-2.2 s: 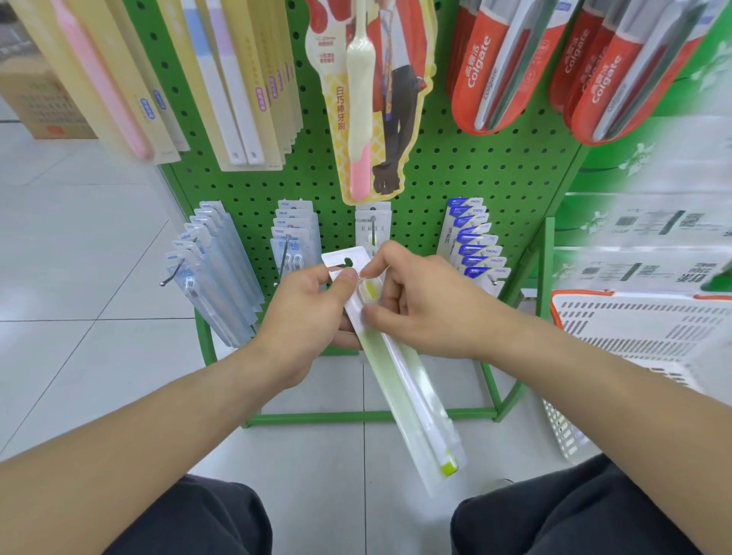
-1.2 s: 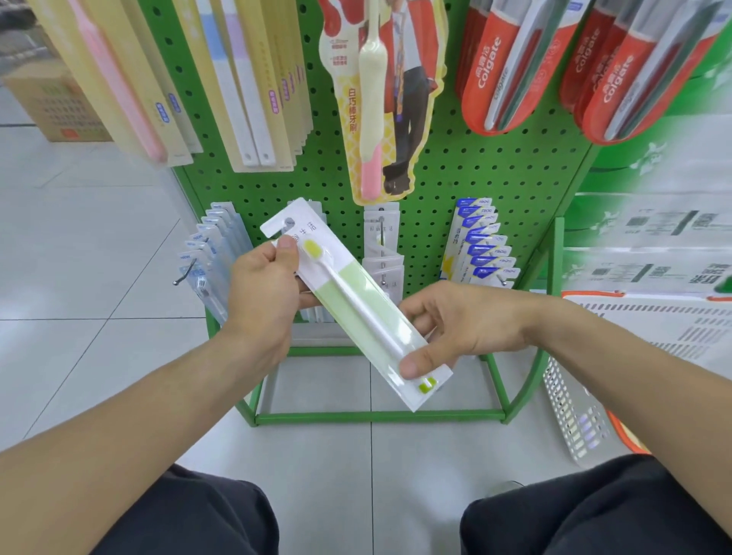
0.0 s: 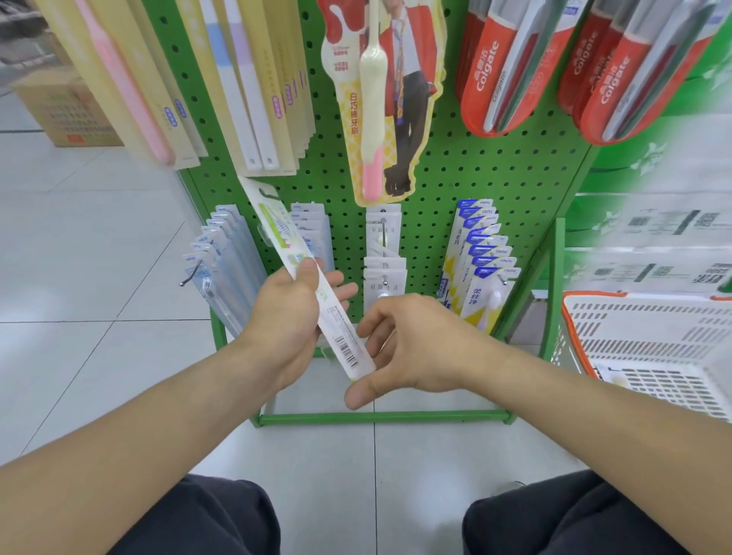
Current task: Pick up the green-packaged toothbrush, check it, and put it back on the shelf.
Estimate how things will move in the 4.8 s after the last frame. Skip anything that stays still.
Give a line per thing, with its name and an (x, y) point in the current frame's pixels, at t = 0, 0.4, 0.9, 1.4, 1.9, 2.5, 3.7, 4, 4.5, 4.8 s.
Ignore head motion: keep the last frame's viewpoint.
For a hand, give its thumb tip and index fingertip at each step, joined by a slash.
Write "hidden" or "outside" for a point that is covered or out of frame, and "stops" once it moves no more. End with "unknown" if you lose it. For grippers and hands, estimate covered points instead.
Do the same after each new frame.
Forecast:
green-packaged toothbrush with lime head: (311, 280) (316, 287) (351, 347) (359, 325) (360, 339) (373, 337) (377, 312) (377, 310) (380, 276) (380, 276)
green-packaged toothbrush with lime head: hidden hidden hidden hidden hidden hidden (387, 226) (425, 282) (435, 360) (384, 382)
left hand: (306, 260)/(321, 263) (314, 264)/(330, 268) (350, 308)/(373, 331) (396, 351)/(382, 304) (374, 363)/(367, 358) (388, 341)/(375, 313) (380, 306)/(370, 302) (380, 301)/(353, 289) (424, 324)/(416, 317) (398, 299)/(414, 308)
right hand: (342, 406)/(359, 340) (340, 375)/(374, 340) (351, 306)/(382, 285) (417, 261)/(412, 264) (403, 290)/(404, 286) (389, 283)/(398, 279) (395, 227)/(395, 223) (428, 234)/(422, 221) (443, 283)/(444, 284) (398, 279)/(412, 292)

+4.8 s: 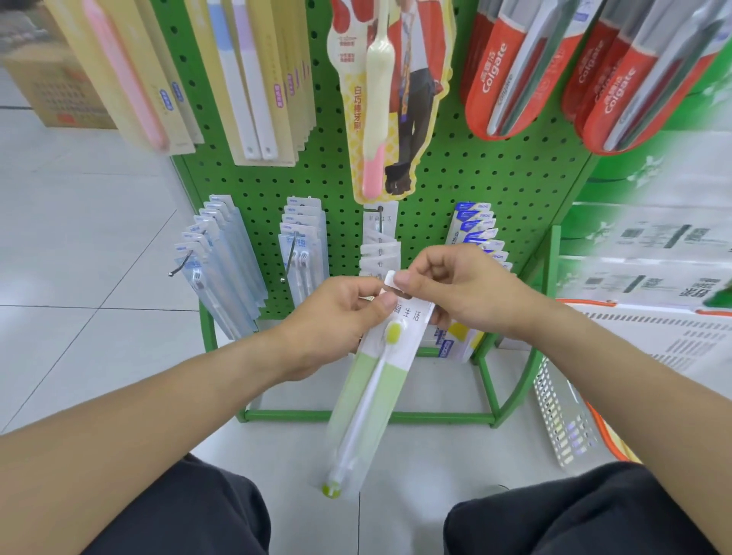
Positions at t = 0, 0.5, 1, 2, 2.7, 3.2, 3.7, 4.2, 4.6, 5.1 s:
green-packaged toothbrush with lime head: (375, 383) (345, 403) (368, 380) (344, 338) (307, 291) (314, 277) (325, 305) (333, 378) (358, 326) (362, 348)
left hand: (393, 299)/(409, 309) (370, 305)/(377, 305) (351, 287)/(367, 290) (315, 290)/(338, 283) (274, 262)/(293, 256) (318, 271)/(315, 275) (321, 275)/(359, 286) (349, 347)/(356, 381) (371, 352)/(370, 311) (361, 320)/(359, 329)
right hand: (394, 279)/(407, 293) (377, 284)/(393, 280) (355, 303)/(364, 288) (331, 302)/(329, 290) (353, 380)/(347, 332) (347, 376)/(324, 329) (317, 376)/(334, 247) (358, 306)/(378, 264) (386, 271)/(385, 265) (390, 276)/(393, 280)

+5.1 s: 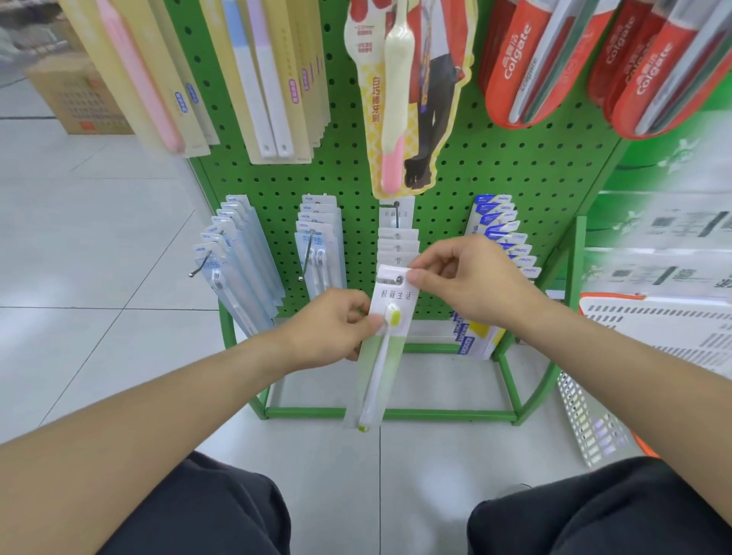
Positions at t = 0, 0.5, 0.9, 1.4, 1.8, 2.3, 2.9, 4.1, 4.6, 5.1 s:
green-packaged toothbrush with lime head: (382, 347) (390, 332) (396, 324) (399, 317) (398, 304) (406, 291) (408, 271) stops
green-packaged toothbrush with blue head: (396, 213) (396, 213) (392, 220) (425, 244) (436, 252) (442, 287) (420, 402) (413, 379) (382, 322) (367, 290)
left hand: (380, 318)/(378, 327) (379, 307)/(371, 328) (379, 301)/(366, 324) (381, 299)/(376, 320) (378, 283)/(374, 306) (384, 269)/(379, 291) (391, 315)/(405, 320) (361, 267)/(385, 283) (321, 245)/(349, 261) (344, 265)/(343, 267)
right hand: (409, 273)/(412, 277) (432, 215)/(422, 206) (410, 207)/(405, 203) (431, 205)/(430, 210) (457, 202)/(445, 195) (465, 230)/(457, 222) (389, 289)/(395, 290) (383, 284)/(380, 284) (400, 359)/(393, 373) (402, 335)/(387, 335)

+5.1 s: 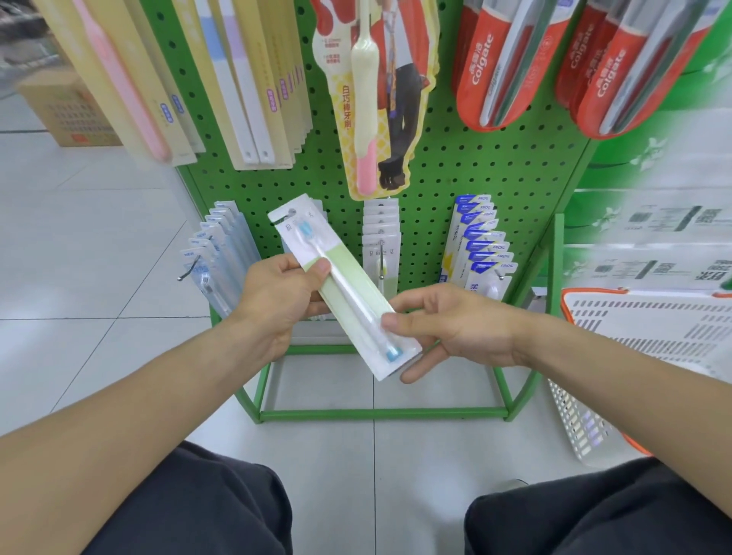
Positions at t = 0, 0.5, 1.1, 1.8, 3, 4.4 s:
green-packaged toothbrush with blue head: (345, 286) (337, 289) (331, 293) (364, 348) (367, 339) (380, 245)
yellow-packaged purple FROG toothbrush: (487, 284) (487, 284) (487, 284) (487, 284) (487, 284) (477, 311)
left hand: (327, 265)/(326, 267) (321, 262)/(321, 267) (333, 272)/(354, 263) (376, 316)/(397, 315) (364, 321)/(374, 296) (398, 334)/(385, 347)
right hand: (382, 329)/(369, 330) (392, 358)/(358, 285) (364, 362)/(361, 274) (393, 281)/(414, 263) (382, 270)/(392, 260) (514, 261)/(496, 254)

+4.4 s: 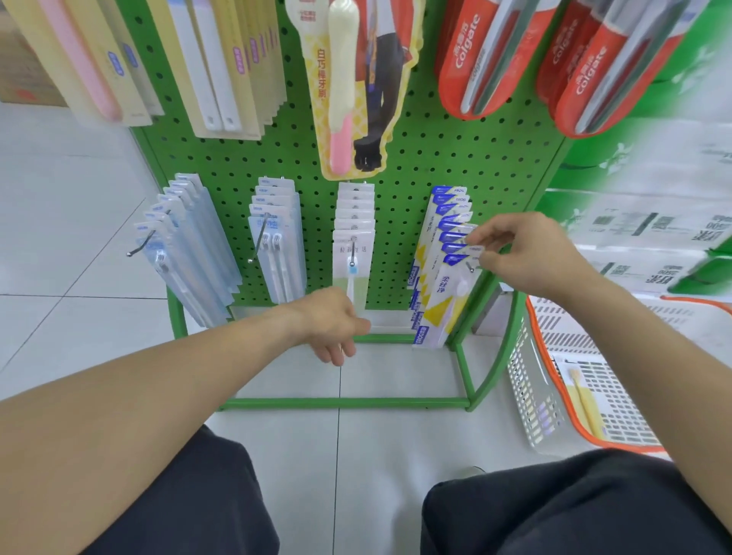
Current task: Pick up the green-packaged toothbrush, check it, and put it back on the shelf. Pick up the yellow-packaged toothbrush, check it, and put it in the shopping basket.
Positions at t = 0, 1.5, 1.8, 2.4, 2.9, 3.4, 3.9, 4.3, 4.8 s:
yellow-packaged purple FROG toothbrush: (447, 302) (402, 349) (393, 326) (391, 330) (356, 292) (350, 260) (336, 240) (330, 251) (359, 310)
left hand: (367, 323)/(353, 336) (383, 266)/(382, 254) (375, 253)/(376, 236) (359, 243)/(366, 238) (311, 227)/(320, 229) (345, 256)/(346, 262) (346, 284)/(360, 279) (357, 276)/(376, 274) (356, 340)/(384, 337)
right hand: (486, 254)/(469, 246) (384, 262)/(385, 262) (395, 264)/(391, 253) (379, 258)/(380, 223) (362, 323)/(357, 233) (392, 349)/(373, 292) (380, 328)/(358, 292) (365, 330)/(364, 264) (359, 312)/(379, 265)

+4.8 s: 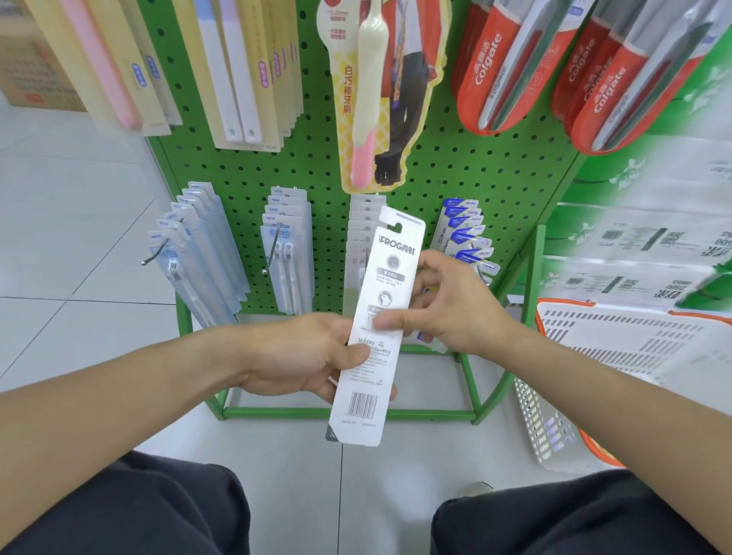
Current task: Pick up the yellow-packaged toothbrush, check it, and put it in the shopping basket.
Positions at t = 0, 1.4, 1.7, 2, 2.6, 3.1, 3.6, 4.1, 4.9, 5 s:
yellow-packaged purple FROG toothbrush: (379, 326) (443, 319) (464, 301) (475, 306) (485, 325) (492, 322) (489, 327) (536, 298) stops
yellow-packaged mint FROG toothbrush: hidden hidden hidden hidden (465, 257) (465, 268) (448, 294) (428, 355) (428, 365) (428, 359)
left hand: (370, 354)/(399, 352) (416, 297)/(434, 281) (428, 293)/(444, 277) (438, 305)/(450, 290) (447, 275)/(454, 261) (453, 267)/(457, 272) (437, 263)/(440, 265) (431, 254)/(429, 260) (422, 278)/(428, 261) (426, 291)/(430, 257)
right hand: (374, 326)/(394, 278) (477, 272)/(472, 256) (490, 273)/(488, 265) (502, 267)/(501, 268) (490, 265)/(484, 259) (482, 270)/(488, 266) (480, 276)/(494, 273) (457, 236)/(454, 245) (433, 250)/(437, 252) (428, 241)/(440, 251)

